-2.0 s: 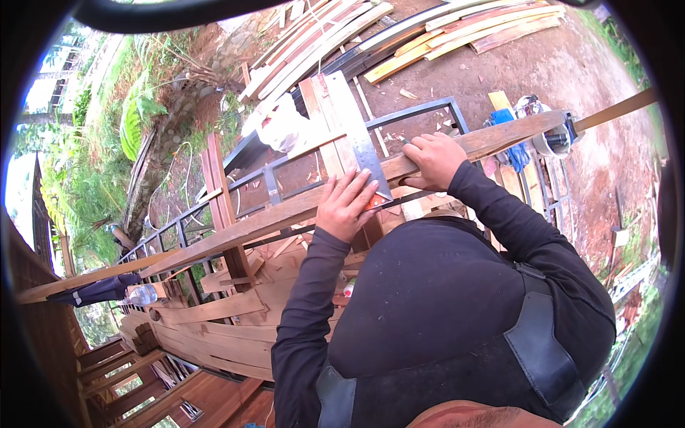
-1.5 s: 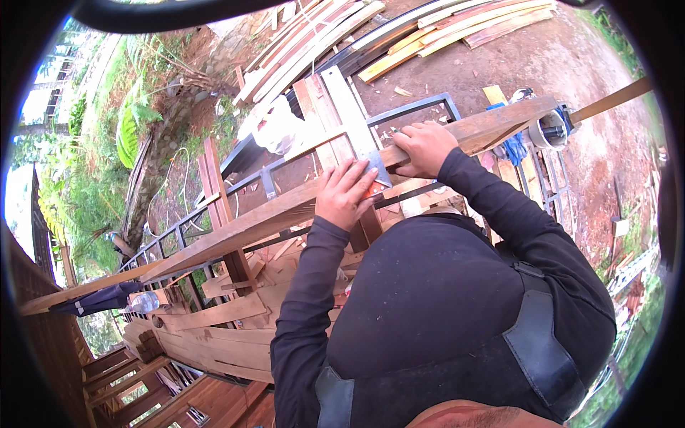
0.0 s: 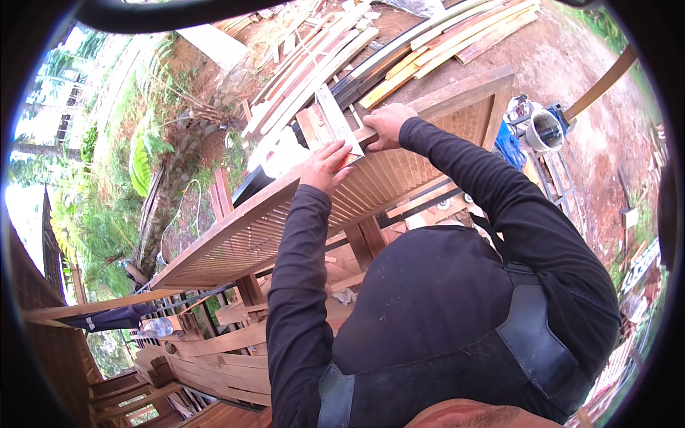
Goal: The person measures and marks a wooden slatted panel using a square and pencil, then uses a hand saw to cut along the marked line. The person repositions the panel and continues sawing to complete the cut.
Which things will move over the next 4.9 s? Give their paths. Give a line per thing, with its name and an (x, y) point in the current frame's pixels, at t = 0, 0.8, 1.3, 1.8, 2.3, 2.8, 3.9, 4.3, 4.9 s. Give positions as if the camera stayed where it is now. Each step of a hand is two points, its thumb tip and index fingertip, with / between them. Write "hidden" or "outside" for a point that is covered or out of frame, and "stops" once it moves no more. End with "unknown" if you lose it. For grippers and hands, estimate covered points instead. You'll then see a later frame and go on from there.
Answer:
wooden slatted panel: (337, 205) (338, 210) (338, 212) (340, 213) (344, 214) (313, 223) (311, 225) stops
steel try square with orange handle: (340, 126) (341, 129) (342, 130) (343, 133) (346, 136) (353, 153) stops
short green pencil: hidden hidden hidden hidden (371, 115) (384, 158) (385, 182) (378, 165) (378, 172)
left hand: (350, 169)/(348, 145) (355, 172)/(349, 148) (353, 173)/(351, 151) (353, 180)/(351, 157) (356, 185)/(356, 161) (366, 206)/(368, 182) stops
right hand: (370, 148)/(375, 127) (373, 150)/(378, 130) (374, 151)/(379, 131) (379, 154)/(381, 134) (376, 136)/(367, 123) (389, 164)/(387, 152) (389, 188)/(388, 185) (379, 165)/(378, 161) (381, 174)/(380, 172)

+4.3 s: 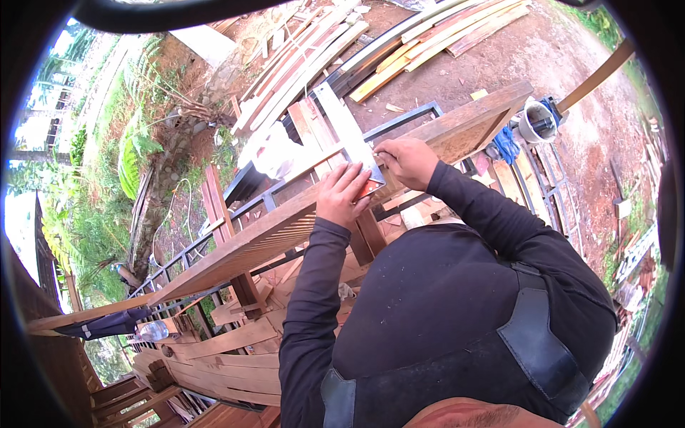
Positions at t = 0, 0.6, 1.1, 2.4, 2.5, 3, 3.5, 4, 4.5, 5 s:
wooden slatted panel: (308, 217) (307, 219) (305, 222) (347, 194) (348, 194) (349, 195) (348, 194) (348, 194) (349, 194) (347, 200)
steel try square with orange handle: (351, 139) (349, 140) (358, 153) (384, 200) (385, 201) stops
short green pencil: (379, 156) (379, 163) hidden (414, 173) (415, 175) (416, 180) (416, 179) (416, 180) (416, 180) (402, 182)
left hand: (365, 196)/(367, 171) (364, 197)/(366, 173) (357, 196)/(364, 171) (363, 225)/(375, 206) (365, 227)/(378, 209) (368, 226)/(382, 209) (369, 227)/(382, 210) (370, 228)/(384, 210) stops
right hand: (381, 156)/(379, 152) (382, 165)/(381, 163) (392, 137)/(396, 135) (420, 189)/(414, 177) (422, 193)/(414, 179) (424, 198)/(415, 181) (424, 198)/(415, 182) (424, 198)/(415, 182) (424, 197)/(414, 181) (407, 182)/(403, 181)

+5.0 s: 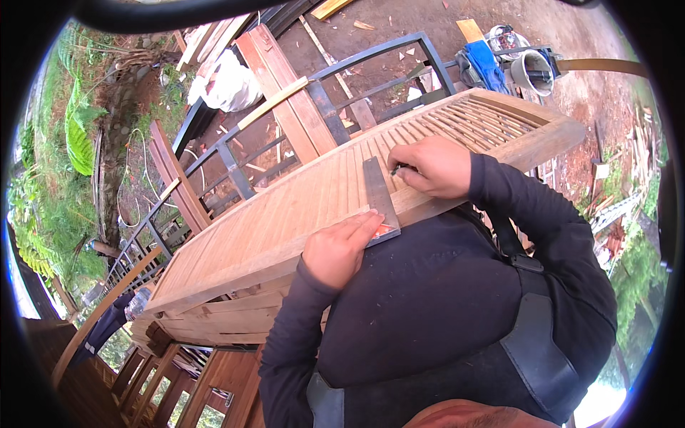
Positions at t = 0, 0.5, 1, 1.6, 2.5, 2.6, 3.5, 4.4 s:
short green pencil: (397, 169) (391, 179) (389, 183) (388, 177) (388, 177) (388, 177) (386, 180) (469, 116)
right hand: (404, 172)/(397, 167) (397, 184)/(394, 181) (398, 189)/(396, 187) (395, 182)/(393, 179) (395, 183)/(392, 179) (394, 182)/(392, 179) (392, 184)/(392, 182) (529, 198)/(492, 133)

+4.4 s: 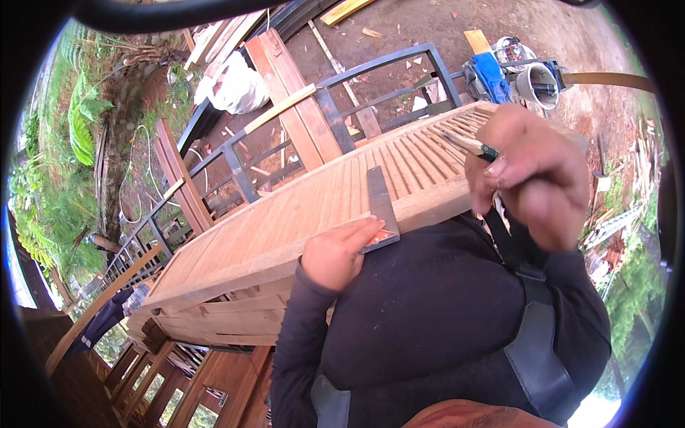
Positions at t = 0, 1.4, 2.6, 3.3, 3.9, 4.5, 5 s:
wooden slatted panel: (326, 202) (300, 206) (336, 201) (324, 187) (310, 196) (311, 201) (313, 203)
steel try square with orange handle: (381, 205) (373, 194) (282, 120) (262, 112) (264, 96) (270, 102) (273, 108)
short green pencil: (474, 148) (561, 314) (382, 117) hidden hidden hidden hidden
left hand: (357, 245)/(379, 222) (342, 223)/(369, 199) (280, 157)/(275, 147) (269, 147)/(260, 131) (270, 131)/(264, 116) (274, 138)/(271, 124) (282, 145)/(278, 132)
right hand: (524, 225)/(494, 165) (518, 422)/(584, 272) (389, 131)/(378, 116) (450, 241)/(446, 237) (460, 234)/(456, 226) (456, 232)/(456, 224) (466, 219)/(466, 216)

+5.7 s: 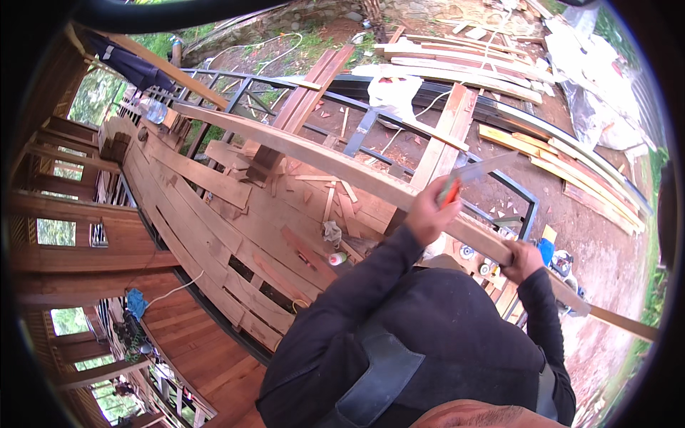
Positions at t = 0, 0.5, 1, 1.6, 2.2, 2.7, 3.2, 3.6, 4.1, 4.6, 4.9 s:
wooden slatted panel: (359, 177) (355, 191) (385, 209) (381, 192) (401, 184) (390, 182) (404, 184) stops
steel try square with orange handle: (471, 172) (207, 234) (268, 215) (275, 187) (296, 206) (303, 208) (316, 257) (373, 263) (410, 290) (465, 320) (451, 307)
left hand: (454, 201)/(454, 188) (227, 229)/(229, 233) (282, 195)/(289, 200) (295, 174)/(298, 183) (312, 199)/(312, 203) (317, 203)/(320, 205) (327, 264)/(324, 265) (379, 293)/(371, 281) (400, 327)/(398, 318) (359, 329)/(361, 328) (338, 345)/(338, 346)
right hand: (504, 264)/(504, 244) (476, 297)/(488, 278) (468, 308)/(479, 290) (464, 290)/(469, 280) (456, 280)/(460, 265) (453, 266)/(454, 257) (443, 265)/(445, 256) (406, 281)/(407, 290) (408, 317)/(408, 317) (457, 334)/(455, 333) (449, 331)/(448, 330)

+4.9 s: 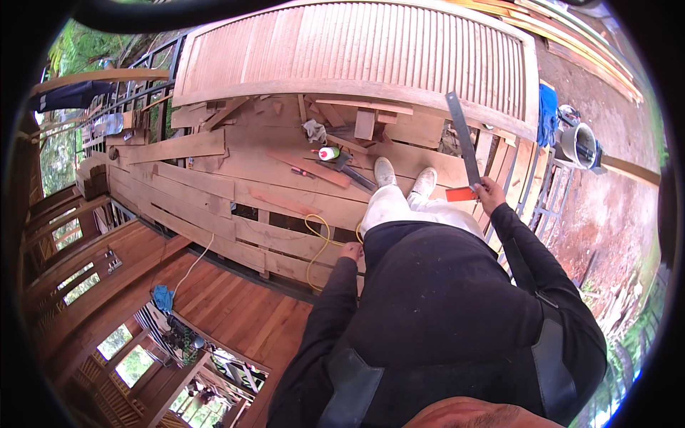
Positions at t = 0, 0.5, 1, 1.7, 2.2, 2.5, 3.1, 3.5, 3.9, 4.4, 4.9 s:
steel try square with orange handle: (467, 155) (373, 162) (321, 153) hidden hidden hidden hidden hidden hidden hidden hidden
hand saw with dark wooden handle: (353, 175) (353, 175) (353, 175) (369, 158) (382, 145) (390, 136) (433, 153) (509, 212) (453, 130) (435, 121) (430, 126)
left hand: (360, 241)/(361, 243) (361, 181)/(366, 182) (333, 155)/(332, 154) (324, 124)/(315, 122) (342, 74)/(339, 66) (354, 73)/(351, 71) (357, 78)/(350, 76) (406, 80)/(403, 76) (423, 83)/(419, 80) (422, 84)/(420, 80) (426, 96)/(421, 83)
right hand: (475, 185)/(473, 184) (403, 181)/(401, 184) (394, 173)/(396, 174) (372, 143)/(371, 141) (377, 141)/(377, 141) (407, 151)/(409, 148) (454, 185)/(458, 173) (500, 267)/(508, 267) (441, 160)/(444, 161) (422, 159)/(427, 160) (417, 166)/(421, 168)

